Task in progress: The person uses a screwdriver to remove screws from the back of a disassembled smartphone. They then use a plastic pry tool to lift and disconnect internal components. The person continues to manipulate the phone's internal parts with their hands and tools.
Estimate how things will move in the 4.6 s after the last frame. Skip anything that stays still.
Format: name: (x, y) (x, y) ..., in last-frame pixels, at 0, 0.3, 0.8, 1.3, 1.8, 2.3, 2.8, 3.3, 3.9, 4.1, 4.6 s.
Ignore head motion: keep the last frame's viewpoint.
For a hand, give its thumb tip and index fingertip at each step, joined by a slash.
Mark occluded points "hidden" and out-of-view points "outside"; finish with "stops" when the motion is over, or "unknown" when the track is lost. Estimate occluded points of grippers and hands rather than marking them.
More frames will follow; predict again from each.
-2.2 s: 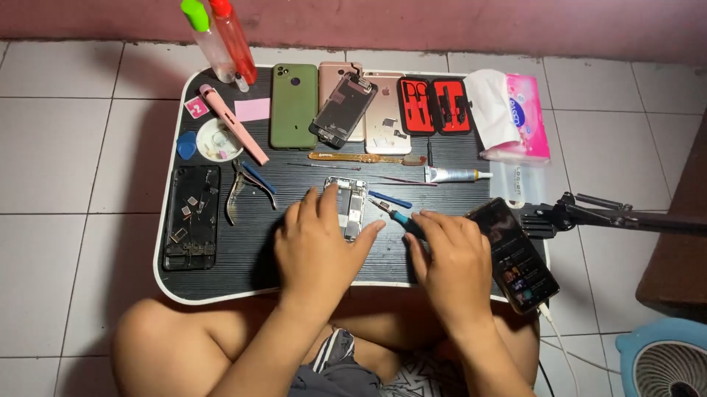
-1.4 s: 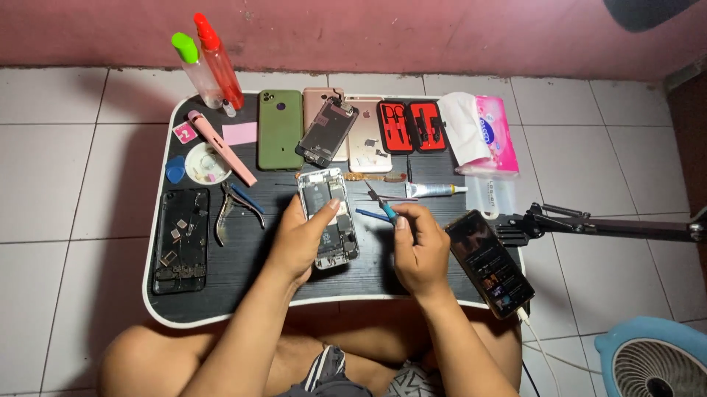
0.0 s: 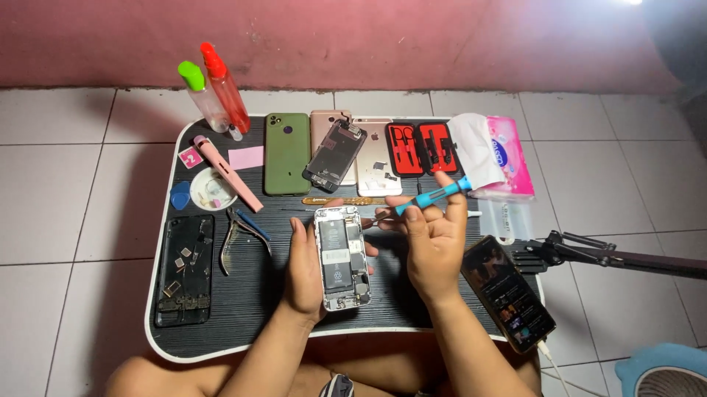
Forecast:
opened smartphone with exposed battery: (342, 258) (345, 261) (349, 263) (347, 263) (349, 263) (337, 261) (323, 260) (316, 265) (325, 264) (317, 266) (315, 267)
blue precision screwdriver: (422, 201) (411, 207) (424, 207) (418, 219) (417, 220) (413, 218) (429, 243) (419, 246) (368, 233) (366, 252) (365, 262)
left hand: (293, 221)/(344, 203) (294, 221)/(348, 202) (298, 225)/(350, 205) (297, 225)/(349, 205) (305, 225)/(350, 204) (306, 222)/(343, 203) (293, 232)/(320, 204) (298, 246)/(319, 213) (332, 234)/(321, 217) (334, 245)/(314, 224) (144, 232)/(198, 254)
right hand: (413, 208)/(441, 174) (393, 216)/(464, 182) (405, 213)/(469, 191) (398, 228)/(468, 211) (397, 230)/(457, 213) (404, 227)/(461, 209) (421, 259)/(464, 216) (427, 267)/(442, 218) (375, 272)/(370, 235) (382, 275)/(390, 240) (553, 240)/(533, 231)

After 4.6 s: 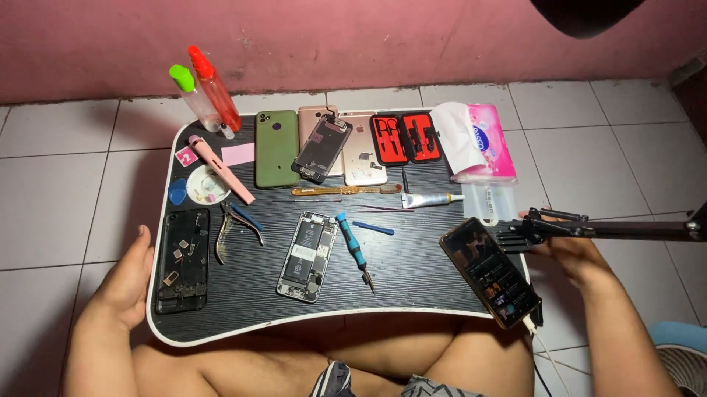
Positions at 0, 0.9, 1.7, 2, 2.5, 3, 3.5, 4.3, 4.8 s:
opened smartphone with exposed battery: (307, 256) (307, 256) (307, 256) (317, 247) (328, 251) (357, 260) (362, 260) (352, 255) (353, 258)
blue precision screwdriver: (355, 249) (355, 249) (355, 249) (356, 240) (422, 213) (435, 218) (438, 218) (434, 220) (429, 218)
left hand: (147, 226)/(198, 246) (155, 228)/(179, 239) (308, 255)/(277, 236) (337, 251)/(301, 220) (338, 231)/(335, 210) (345, 223)/(359, 207) (331, 223)/(361, 208) (316, 208)/(361, 199) (310, 212)/(364, 201)
right hand: (539, 221)/(521, 214) (510, 205)/(505, 221) (538, 329)/(516, 327) (365, 260)/(367, 228) (414, 220)/(425, 204) (426, 222)/(473, 201) (431, 226)/(499, 214) (425, 231)/(488, 210) (420, 221)/(487, 213)

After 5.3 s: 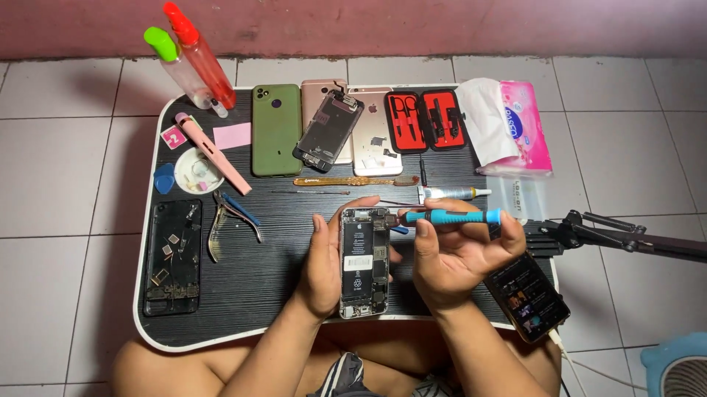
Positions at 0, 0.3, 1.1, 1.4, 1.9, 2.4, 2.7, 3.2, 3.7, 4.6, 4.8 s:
blue precision screwdriver: (441, 217) (421, 212) (418, 215) (416, 215) (416, 216) (413, 222) (415, 221) (421, 222) (422, 219) (413, 208) (413, 206)
left hand: (310, 216)/(378, 196) (341, 231)/(375, 199) (346, 231)/(378, 199) (347, 230)/(378, 199) (347, 228)/(375, 196) (350, 226)/(379, 201) (352, 224)/(381, 198) (353, 225)/(383, 199) (352, 229)/(382, 199) (345, 223)/(370, 196) (342, 225)/(371, 198)
right hand: (426, 226)/(510, 217) (408, 219)/(488, 212) (405, 223)/(477, 218) (403, 224)/(478, 219) (401, 225)/(473, 220) (406, 234)/(461, 232) (411, 234)/(461, 232) (420, 238)/(468, 233) (409, 235)/(465, 228) (406, 224)/(452, 207) (398, 219)/(456, 202)

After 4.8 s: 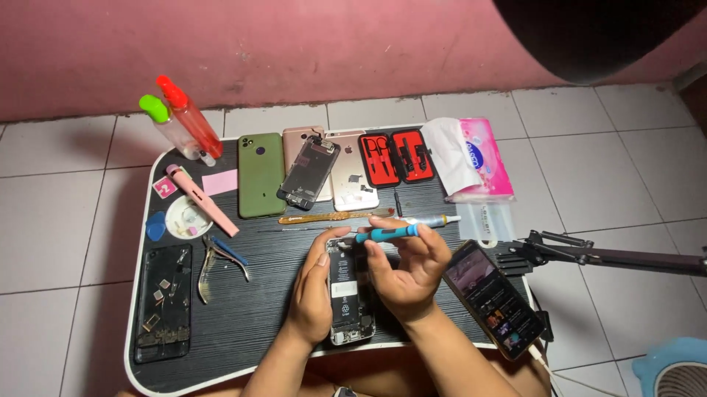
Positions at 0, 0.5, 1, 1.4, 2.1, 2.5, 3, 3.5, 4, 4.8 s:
opened smartphone with exposed battery: (350, 290) (349, 289) (348, 290) (348, 290) (336, 290) (341, 289) (340, 289) (339, 293) (317, 299) (310, 312)
blue precision screwdriver: (380, 235) (382, 235) (381, 234) (383, 234) (356, 262) (354, 256) (358, 254) (360, 259) (393, 268) (368, 280)
left hand: (322, 256)/(348, 230) (322, 255)/(350, 233) (323, 256)/(351, 233) (322, 256)/(351, 233) (303, 252)/(341, 225) (310, 249)/(344, 226) (310, 250)/(345, 225) (316, 254)/(349, 227) (331, 283)/(322, 243) (307, 278)/(301, 249)
right hand: (372, 247)/(418, 229) (374, 246)/(422, 231) (374, 246)/(422, 231) (376, 247)/(425, 231) (352, 270)/(383, 288) (364, 269)/(375, 283) (367, 279)/(370, 285) (364, 271)/(370, 290) (406, 267)/(408, 265) (377, 243)/(378, 241)

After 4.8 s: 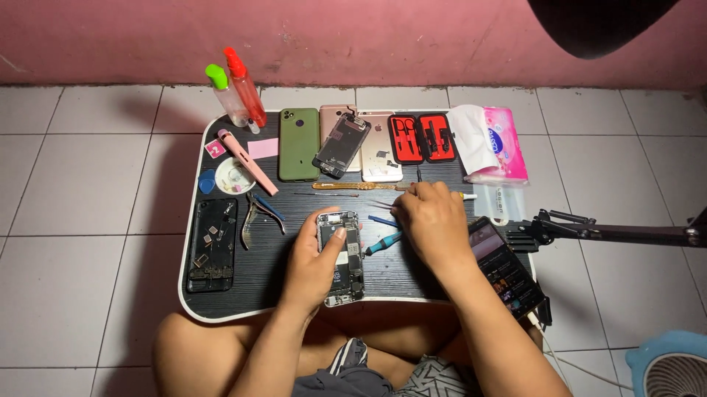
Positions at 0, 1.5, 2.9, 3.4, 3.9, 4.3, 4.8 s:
opened smartphone with exposed battery: (340, 258) (353, 260) stops
pink tweezers: (395, 206) (362, 235) (363, 234) (370, 235) (361, 216) stops
left hand: (340, 229)/(336, 206) (344, 228)/(354, 212) (346, 227)/(353, 209) (346, 227)/(355, 211) (357, 226)/(369, 214) stops
right hand: (400, 209)/(401, 207) (363, 238)/(365, 237) (365, 236)/(365, 237) (369, 239)/(372, 238) (372, 235)/(377, 234) stops

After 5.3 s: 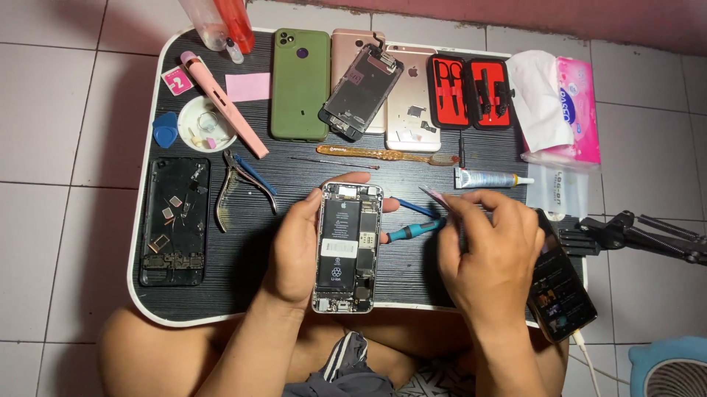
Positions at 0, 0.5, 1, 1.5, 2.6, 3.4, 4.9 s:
opened smartphone with exposed battery: (348, 248) (333, 253) (356, 272) (356, 272) (367, 249) stops
blue precision screwdriver: (409, 232) (414, 228) (390, 225) (397, 224) (452, 184) (438, 188) (433, 181)
pink tweezers: (445, 202) (446, 229) (446, 229) (446, 229) hidden hidden hidden
left hand: (318, 191)/(367, 179) (298, 199)/(346, 182) (337, 217)/(385, 203) (339, 215)/(387, 203) (342, 197)/(379, 185) (345, 190)/(388, 180) (350, 194)/(390, 183)
right hand: (453, 225)/(447, 199) (411, 247)/(431, 231) (397, 241)/(399, 233) (402, 236)/(405, 241) (463, 187)/(465, 166) (412, 194)/(495, 173) (424, 196)/(492, 155)

